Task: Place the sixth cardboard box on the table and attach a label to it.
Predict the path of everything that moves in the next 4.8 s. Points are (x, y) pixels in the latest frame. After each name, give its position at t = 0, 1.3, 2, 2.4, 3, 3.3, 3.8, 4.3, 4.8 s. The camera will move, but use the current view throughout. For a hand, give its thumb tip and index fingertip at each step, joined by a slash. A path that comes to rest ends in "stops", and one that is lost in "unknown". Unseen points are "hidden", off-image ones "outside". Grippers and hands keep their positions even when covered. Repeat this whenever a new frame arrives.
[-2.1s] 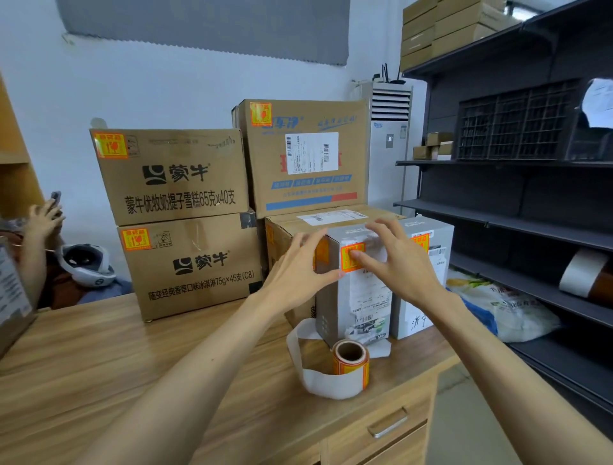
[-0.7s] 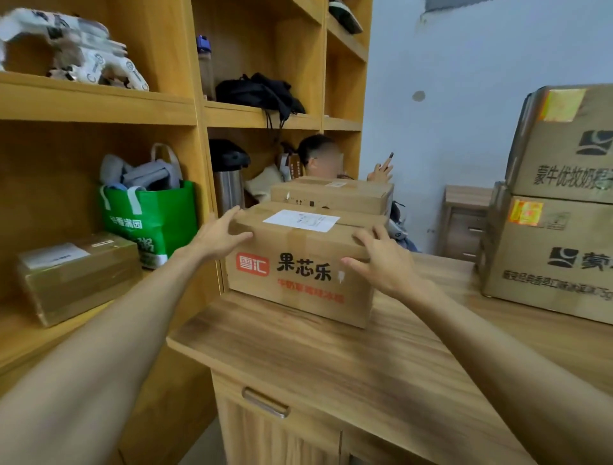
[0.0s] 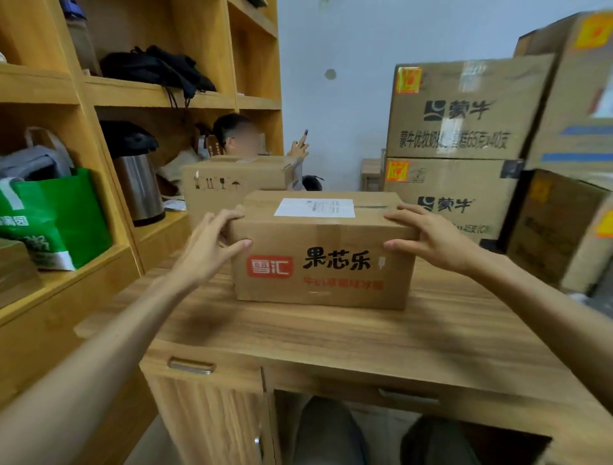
brown cardboard box with red logo and 果芯乐 print: (324, 251) (449, 258) stops
left hand: (249, 244)/(245, 218) (595, 330)/(585, 313) (599, 352)/(585, 354) (589, 349)/(583, 333) (603, 348)/outside (610, 356)/outside (602, 355)/(610, 360) outside outside
right hand: (386, 242)/(381, 215) outside outside outside outside outside outside outside outside

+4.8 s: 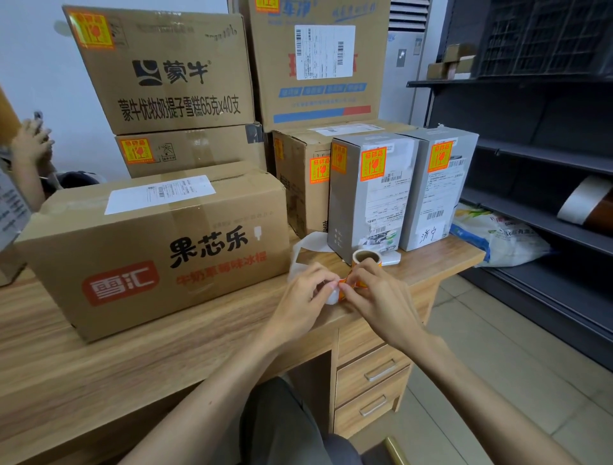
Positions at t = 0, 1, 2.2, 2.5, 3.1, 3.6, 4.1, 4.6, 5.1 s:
orange fragile sticker: (345, 287) (345, 282) (350, 267) (305, 245) (222, 266) (145, 284) (56, 269) (52, 261) (50, 258)
left hand: (335, 279)/(343, 283) (331, 279)/(335, 277) (324, 271)/(325, 265) (289, 247)/(293, 261) (214, 265)/(216, 272) (133, 289)/(132, 291) (46, 265)/(47, 274) (37, 255)/(41, 265) (47, 259)/(15, 286)
right hand: (341, 284)/(350, 288) (349, 285)/(356, 292) (364, 276)/(370, 279) (304, 269)/(312, 270) (239, 268)/(252, 272) (166, 275)/(170, 281) (75, 260)/(94, 269) (70, 252)/(91, 263) (80, 254)/(103, 260)

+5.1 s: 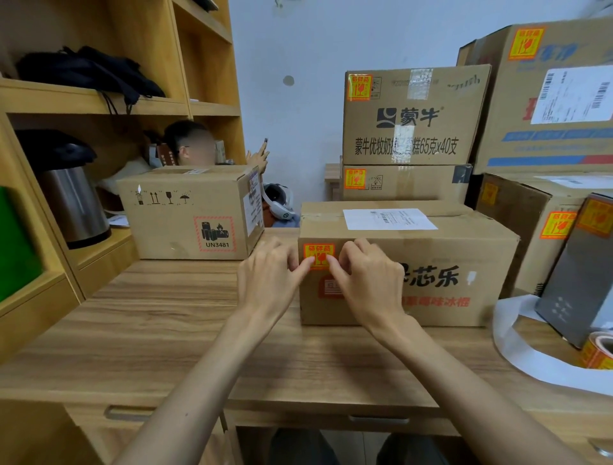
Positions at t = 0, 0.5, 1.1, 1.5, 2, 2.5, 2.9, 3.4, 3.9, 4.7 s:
brown cardboard box with red logo and 果芯乐 print: (406, 261) (406, 261) (406, 261) (406, 261) (399, 287) (381, 307) (396, 311) (419, 304) (412, 288) (400, 280)
left hand: (312, 255)/(293, 269) (307, 244)/(308, 224) (311, 263)/(308, 225) (312, 275)/(307, 229) (296, 222)/(296, 204) (291, 246)/(297, 235) (327, 283)/(317, 247) (370, 294)/(353, 259) (366, 275)/(356, 244) (536, 334)/(540, 313)
right hand: (332, 257)/(349, 267) (331, 245)/(344, 235) (330, 265)/(347, 237) (332, 270)/(348, 240) (357, 313)/(361, 269) (388, 337)/(394, 272) (437, 343)/(434, 265) (497, 306)/(478, 258) (479, 284)/(471, 247) (578, 321)/(579, 311)

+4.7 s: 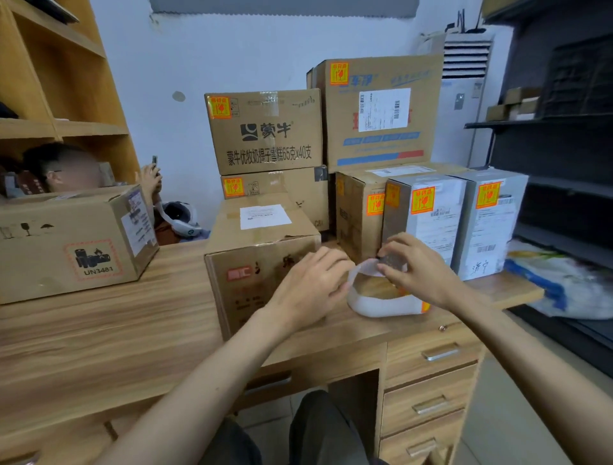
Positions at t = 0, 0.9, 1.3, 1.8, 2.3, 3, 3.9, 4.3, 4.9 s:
orange fragile sticker: (425, 307) (413, 303) (414, 302) (406, 304) (393, 304) (390, 308) (393, 311) (394, 307) (418, 312)
left hand: (347, 281)/(349, 266) (368, 289)/(373, 292) (389, 295)/(404, 265) (395, 298)/(399, 298) (379, 295)/(384, 296) (381, 297)/(387, 301) (386, 300)/(395, 303) (381, 297)/(387, 299) (376, 292)/(383, 294)
right hand: (378, 267)/(381, 261) (414, 297)/(413, 291) (413, 295)/(414, 291) (408, 301)/(412, 293) (405, 296)/(409, 293) (384, 308)/(395, 309) (388, 306)/(396, 311) (404, 308)/(406, 310) (432, 313)/(437, 316)

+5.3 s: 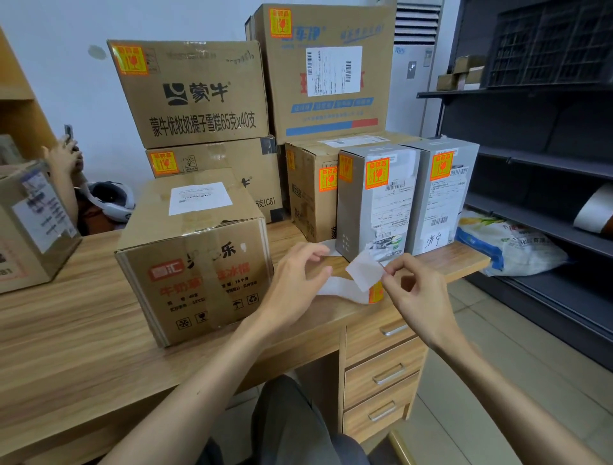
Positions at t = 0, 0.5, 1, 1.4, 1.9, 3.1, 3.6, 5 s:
brown cardboard box with red logo and 果芯乐 print: (196, 257) (196, 257) (196, 257) (196, 257) (196, 257) (196, 257) (196, 257) (161, 265)
orange fragile sticker: (365, 270) (313, 258) (267, 268) (195, 278) (156, 272) (155, 267) (161, 266) (112, 275)
left hand: (329, 266)/(332, 252) (312, 252)/(316, 258) (255, 266)/(259, 269) (180, 279)/(182, 280) (137, 267)/(142, 270) (139, 260)/(114, 250) (137, 253)/(134, 237) (94, 285)/(86, 239)
right hand: (382, 278)/(388, 283) (325, 273)/(331, 278) (285, 265)/(284, 266) (210, 275)/(213, 280) (171, 265)/(175, 272) (178, 247)/(204, 244) (167, 250)/(192, 230) (203, 252)/(204, 218)

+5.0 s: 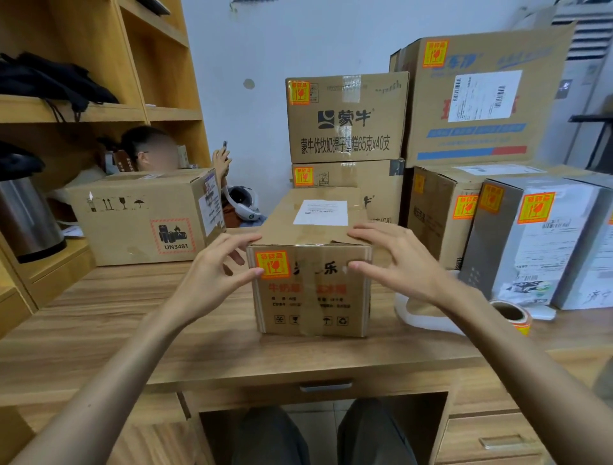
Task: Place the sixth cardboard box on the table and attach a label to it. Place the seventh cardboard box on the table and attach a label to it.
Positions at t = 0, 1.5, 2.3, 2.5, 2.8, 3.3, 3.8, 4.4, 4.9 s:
brown cardboard box with red logo and 果芯乐 print: (312, 264) (316, 256) (355, 245) (359, 242) (373, 242) stops
brown cardboard box marked UN3481: (148, 217) (148, 217) (148, 217) (148, 217) (148, 217) (148, 217) (150, 217) (156, 226) (196, 253)
left hand: (260, 269)/(261, 232) (245, 248)/(248, 225) (298, 228)/(295, 209) (299, 228)/(296, 207) (276, 228)/(274, 205) (112, 219)/(104, 207) (93, 203)/(68, 181) (97, 212)/(75, 191) (117, 240)/(97, 211)
right hand: (349, 260)/(348, 230) (369, 239)/(373, 218) (413, 221)/(415, 205) (411, 221)/(416, 205) (352, 220)/(357, 211) (197, 211)/(209, 204) (176, 201)/(186, 176) (203, 201)/(209, 186) (258, 219)/(262, 201)

